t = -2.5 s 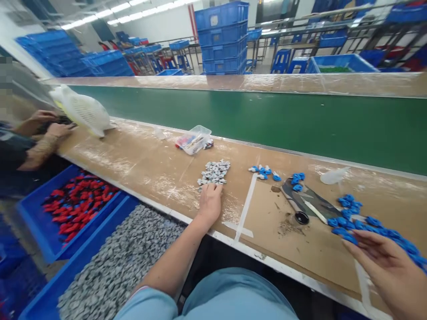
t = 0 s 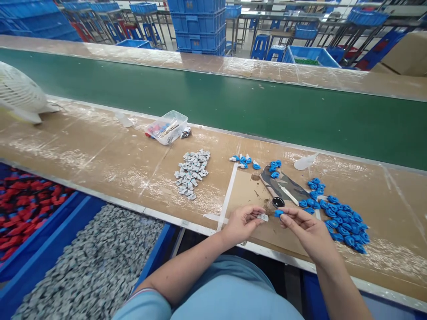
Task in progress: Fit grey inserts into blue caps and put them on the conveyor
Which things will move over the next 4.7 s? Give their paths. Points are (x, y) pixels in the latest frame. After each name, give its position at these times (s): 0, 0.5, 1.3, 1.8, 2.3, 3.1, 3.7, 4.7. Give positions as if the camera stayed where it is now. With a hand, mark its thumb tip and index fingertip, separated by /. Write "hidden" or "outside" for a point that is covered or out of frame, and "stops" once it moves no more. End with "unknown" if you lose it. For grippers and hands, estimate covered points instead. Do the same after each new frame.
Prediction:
blue cap: (278, 213) (266, 221) (258, 211) (241, 166) (245, 170) stops
grey insert: (264, 217) (261, 221) (252, 213) (237, 166) (241, 168) stops
blue cap: hidden hidden hidden (301, 205) (298, 206) (292, 207) (285, 201) (266, 219)
grey insert: hidden hidden hidden hidden hidden hidden (231, 186) (262, 219)
left hand: (263, 221)/(265, 213) (264, 226)/(267, 213) (255, 213)/(253, 204) (239, 173)/(242, 162) (203, 179)/(205, 175) (207, 174)/(210, 177) (228, 190)/(233, 190) (269, 226)/(265, 213)
right hand: (281, 215)/(277, 210) (272, 226)/(264, 220) (300, 223)/(293, 219) (308, 215)/(302, 212) unknown

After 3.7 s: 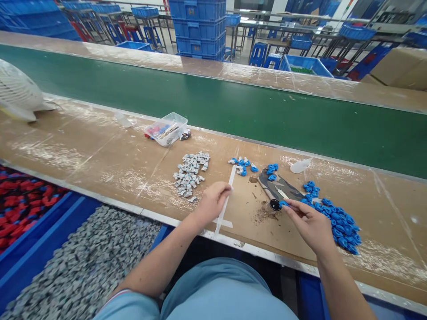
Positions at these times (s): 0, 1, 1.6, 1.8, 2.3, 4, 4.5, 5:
blue cap: (282, 204) (264, 221) (264, 221) (265, 221) (266, 222) hidden hidden hidden
grey insert: (230, 188) (260, 221) (260, 224) (261, 223) (263, 224) hidden hidden hidden
blue cap: hidden hidden hidden hidden hidden hidden (293, 215) (279, 204)
grey insert: hidden hidden hidden hidden hidden hidden (241, 205) (255, 210)
left hand: (227, 192)/(231, 192) (267, 227)/(262, 215) (267, 227)/(259, 216) (267, 225)/(260, 216) (263, 227)/(269, 218) (198, 180)/(204, 182) (247, 207)/(241, 203) (263, 214)/(256, 208)
right hand: (285, 206)/(282, 201) (271, 225)/(262, 218) stops

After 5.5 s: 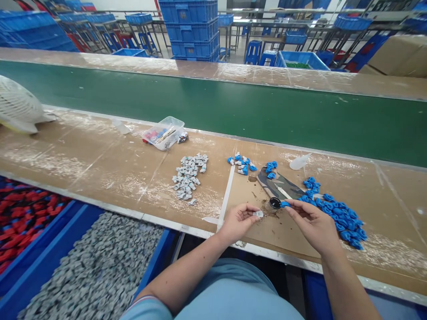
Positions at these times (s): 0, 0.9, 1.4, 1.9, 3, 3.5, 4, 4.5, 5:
blue cap: (284, 204) (262, 219) (262, 222) (266, 218) (250, 198) hidden hidden hidden hidden
grey insert: (259, 213) (258, 221) (259, 223) (261, 220) (246, 199) hidden hidden hidden hidden
blue cap: hidden hidden hidden hidden (322, 223) (313, 222) (305, 222) (284, 225) (280, 203)
grey insert: hidden hidden hidden hidden hidden (192, 201) (199, 203) (252, 213) (258, 214)
left hand: (264, 217)/(259, 212) (264, 223)/(260, 212) (265, 227)/(263, 216) (262, 224)/(265, 215) (244, 202)/(251, 195) (222, 187)/(225, 174) (199, 204)/(204, 202) (259, 219)/(257, 208) (260, 218)/(261, 211)
right hand: (287, 208)/(283, 203) (268, 221)/(260, 219) (267, 223)/(260, 222) (270, 224)/(263, 215) (324, 227)/(319, 220) unknown

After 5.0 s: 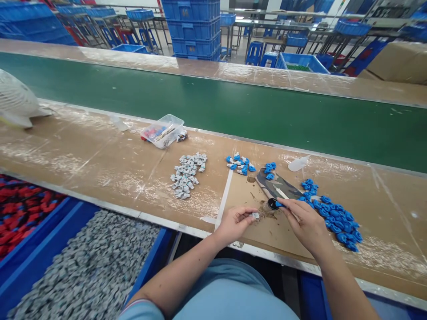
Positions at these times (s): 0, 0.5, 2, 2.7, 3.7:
blue cap: (278, 204) (279, 203) (260, 229) (262, 224) (262, 225)
grey insert: (256, 215) (256, 216) (256, 229) stops
left hand: (258, 218)/(259, 212) (257, 220)/(259, 213) (261, 234)/(264, 219) (262, 227)/(262, 219) (258, 232)/(265, 220)
right hand: (283, 208)/(276, 200) (283, 206)/(279, 199) (264, 230)/(258, 231) (266, 230)/(261, 221) (265, 231)/(260, 224)

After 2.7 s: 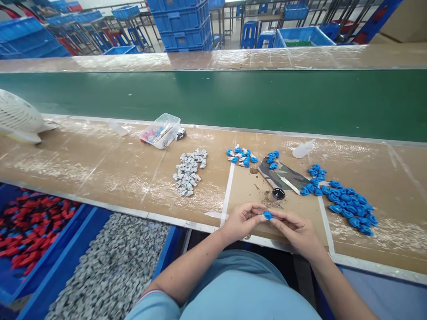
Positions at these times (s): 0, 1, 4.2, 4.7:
left hand: (268, 218)/(268, 210) (264, 223)/(271, 211) (192, 196)/(193, 188) (191, 198)/(193, 193)

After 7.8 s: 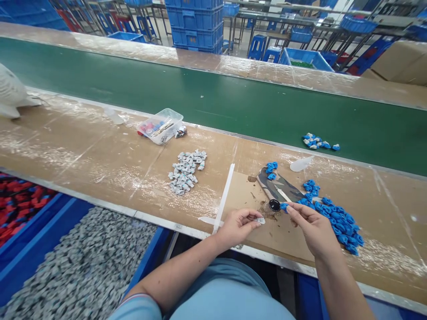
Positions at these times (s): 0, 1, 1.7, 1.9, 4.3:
blue cap: (284, 206) (262, 225) (265, 222) (265, 222) (250, 170)
grey insert: (261, 220) (258, 226) (261, 224) (262, 224) (246, 172)
left hand: (264, 224)/(262, 218) (264, 230)/(259, 218) (264, 226)/(264, 219) (261, 227)/(264, 218) (202, 186)/(209, 188)
right hand: (286, 208)/(282, 205) (267, 231)/(261, 227) (268, 229)/(262, 217) (268, 229)/(262, 218) (332, 235)/(335, 232)

